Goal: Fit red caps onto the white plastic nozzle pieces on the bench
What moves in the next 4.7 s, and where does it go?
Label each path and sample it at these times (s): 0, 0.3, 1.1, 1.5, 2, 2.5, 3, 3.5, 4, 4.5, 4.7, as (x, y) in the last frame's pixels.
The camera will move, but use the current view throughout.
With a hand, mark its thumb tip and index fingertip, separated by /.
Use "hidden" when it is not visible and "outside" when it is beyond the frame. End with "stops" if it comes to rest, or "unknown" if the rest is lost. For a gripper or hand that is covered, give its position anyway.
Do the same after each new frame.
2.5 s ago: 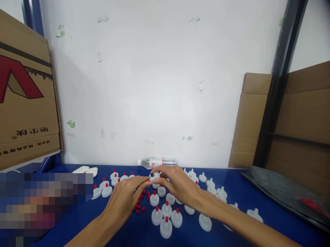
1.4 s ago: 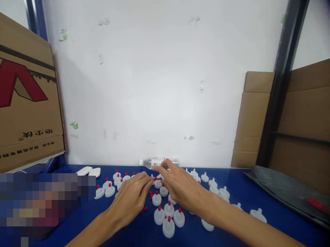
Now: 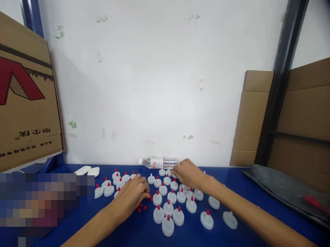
white plastic nozzle piece: hidden (174, 171) (165, 169) (163, 171) (159, 175) (154, 180) (156, 184) (176, 172) hidden hidden hidden
left hand: (148, 193)/(147, 198) (147, 193)/(146, 198) (146, 184)/(147, 186) (151, 175)/(154, 177) (152, 174)/(155, 174) (154, 182)/(161, 174) (157, 183)/(162, 189) (148, 192)/(151, 192) (151, 198)/(153, 201) (151, 189)/(154, 190) (155, 188)/(158, 185)
right hand: (172, 173)/(177, 175) (170, 175)/(172, 169) (170, 171)/(162, 169) (161, 183)/(150, 177) (160, 181)/(150, 174) (159, 184)/(153, 184) (153, 191)/(149, 178) (172, 170)/(176, 171) (176, 167)/(179, 166) (179, 170)/(180, 167) (177, 172)/(178, 169)

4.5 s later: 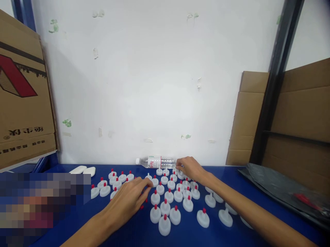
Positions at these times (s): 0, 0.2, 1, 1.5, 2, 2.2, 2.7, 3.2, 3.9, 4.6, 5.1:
white plastic nozzle piece: (181, 175) (181, 176) (168, 168) (159, 184) (150, 180) (148, 186) (156, 178) (178, 170) hidden hidden hidden
white plastic nozzle piece: hidden hidden hidden hidden hidden hidden hidden hidden (182, 173) (178, 165) (158, 184)
small red cap: hidden hidden hidden hidden hidden hidden (155, 177) (175, 165) hidden hidden hidden
left hand: (148, 188)/(151, 190) (152, 187)/(155, 185) (148, 182)/(153, 180) (155, 185)/(154, 186) (158, 189)/(156, 172) (159, 191)/(160, 187) (154, 182)/(155, 174) (138, 213)/(142, 211) (145, 197)/(145, 201) (149, 185)/(149, 185) (153, 185)/(152, 186)
right hand: (176, 170)/(177, 167) (175, 172)/(176, 168) (167, 170)/(165, 169) (156, 182)/(154, 182) (157, 181)/(150, 186) (161, 182)/(146, 188) (157, 178)/(155, 177) (173, 170)/(175, 168) (181, 176)/(182, 170) (175, 170)/(175, 164) (158, 192)/(158, 185)

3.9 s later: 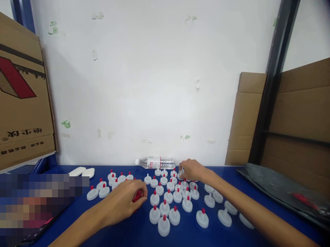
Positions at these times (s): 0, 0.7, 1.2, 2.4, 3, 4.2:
white plastic nozzle piece: (181, 174) (177, 166) (157, 184) (152, 189) (179, 165) (177, 168)
small red cap: hidden (149, 184) hidden hidden (176, 165) (172, 166)
left hand: (144, 198)/(144, 202) (148, 186)/(148, 186) (152, 186)/(151, 187) (150, 184)/(146, 201) (146, 199)/(145, 203) (139, 204)/(138, 207)
right hand: (181, 177)/(181, 171) (175, 171)/(174, 165) (157, 193)/(157, 185) (151, 193)/(150, 187) (176, 168)/(177, 164) (169, 167)/(172, 169)

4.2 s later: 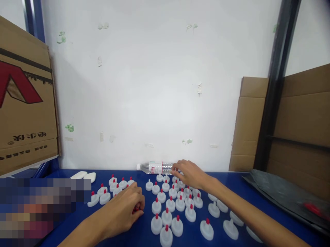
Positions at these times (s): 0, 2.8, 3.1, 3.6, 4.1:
white plastic nozzle piece: hidden hidden (181, 246) outside (192, 236)
left hand: (140, 211)/(140, 214) (158, 205)/(165, 208) (144, 193)/(153, 180) (145, 191)/(155, 181) (144, 187)/(154, 185)

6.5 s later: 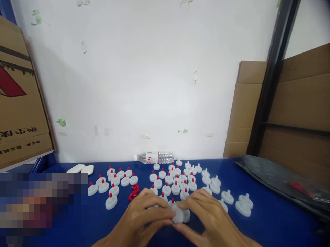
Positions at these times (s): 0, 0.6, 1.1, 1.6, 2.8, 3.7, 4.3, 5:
white plastic nozzle piece: (177, 214) (177, 238) (174, 241) (174, 241) hidden hidden hidden hidden
white plastic nozzle piece: hidden hidden hidden hidden (180, 219) (176, 228) (177, 220) (179, 214)
left hand: (169, 220)/(178, 218) outside/(186, 218) unknown
right hand: (177, 222)/(178, 210) (186, 246)/(179, 231) outside outside/(175, 242) (175, 229)/(172, 209) (175, 239)/(171, 222) (179, 228)/(171, 214) (178, 223)/(175, 207)

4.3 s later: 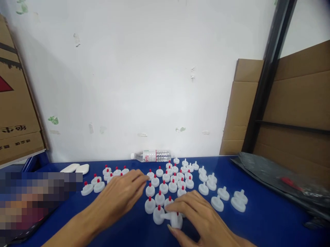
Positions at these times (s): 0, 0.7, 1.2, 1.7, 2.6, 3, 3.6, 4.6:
white plastic nozzle piece: (174, 218) (176, 212) (176, 216) (174, 229) (159, 229) stops
white plastic nozzle piece: hidden hidden hidden (192, 168) hidden hidden (195, 167) (170, 212)
small red cap: hidden hidden (162, 212) (161, 225) (159, 220) stops
left hand: (141, 184)/(148, 184) (162, 215)/(168, 213) (163, 216)/(166, 213) (162, 231)/(159, 233) (141, 189)/(138, 199) (129, 189)/(130, 195) (138, 188)/(139, 192) (158, 216)/(167, 210)
right hand: (175, 226)/(168, 213) (175, 221)/(172, 205) (176, 225)/(171, 205) (176, 238)/(168, 216) (194, 167)/(191, 161) (190, 171)/(186, 164) (191, 169)/(189, 168) (173, 223)/(166, 220)

